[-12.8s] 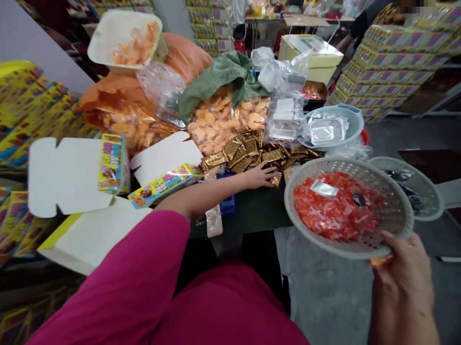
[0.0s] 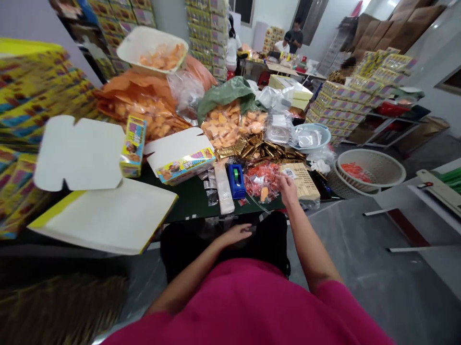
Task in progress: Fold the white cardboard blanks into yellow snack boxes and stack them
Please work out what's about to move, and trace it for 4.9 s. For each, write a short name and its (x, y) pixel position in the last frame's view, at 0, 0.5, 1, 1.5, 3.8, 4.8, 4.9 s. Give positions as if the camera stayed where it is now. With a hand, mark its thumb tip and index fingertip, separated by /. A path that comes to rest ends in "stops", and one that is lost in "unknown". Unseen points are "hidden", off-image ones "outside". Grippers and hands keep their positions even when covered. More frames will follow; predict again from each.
yellow snack box with open white lid: (186, 165) (186, 165) (186, 165) (191, 166) (171, 174) (195, 169) (199, 169)
blue tape dispenser: (236, 180) (236, 180) (236, 180) (236, 180) (239, 178) (345, 193) (339, 199)
left hand: (252, 236)/(253, 228) (266, 225)/(269, 217) (263, 225)/(265, 215) (188, 190)/(178, 169) (168, 206)/(162, 198) (194, 196)/(190, 187) (198, 196)/(194, 186)
right hand: (282, 176)/(279, 173) (267, 188)/(270, 180) (277, 169)/(275, 166) unknown

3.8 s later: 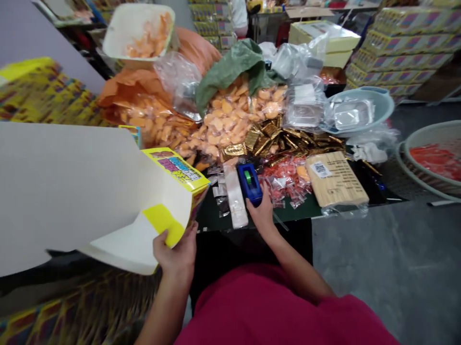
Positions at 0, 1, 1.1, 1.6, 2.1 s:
yellow snack box with open white lid: (171, 187) (198, 177) (203, 177) (189, 178) (173, 179)
blue tape dispenser: (250, 183) (407, 192) (394, 198) (384, 189) (370, 176)
left hand: (168, 231)/(162, 219) (197, 215)/(193, 201) (201, 215)/(197, 201) unknown
right hand: (245, 198)/(262, 180) (404, 210)/(454, 201) (397, 214)/(438, 205) unknown

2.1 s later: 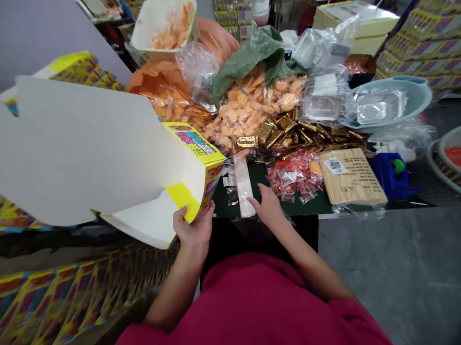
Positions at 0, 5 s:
yellow snack box with open white lid: (189, 165) (244, 186)
left hand: (188, 208)/(185, 198) (292, 229)/(311, 225)
right hand: (244, 199)/(254, 185) (360, 193)/(365, 188)

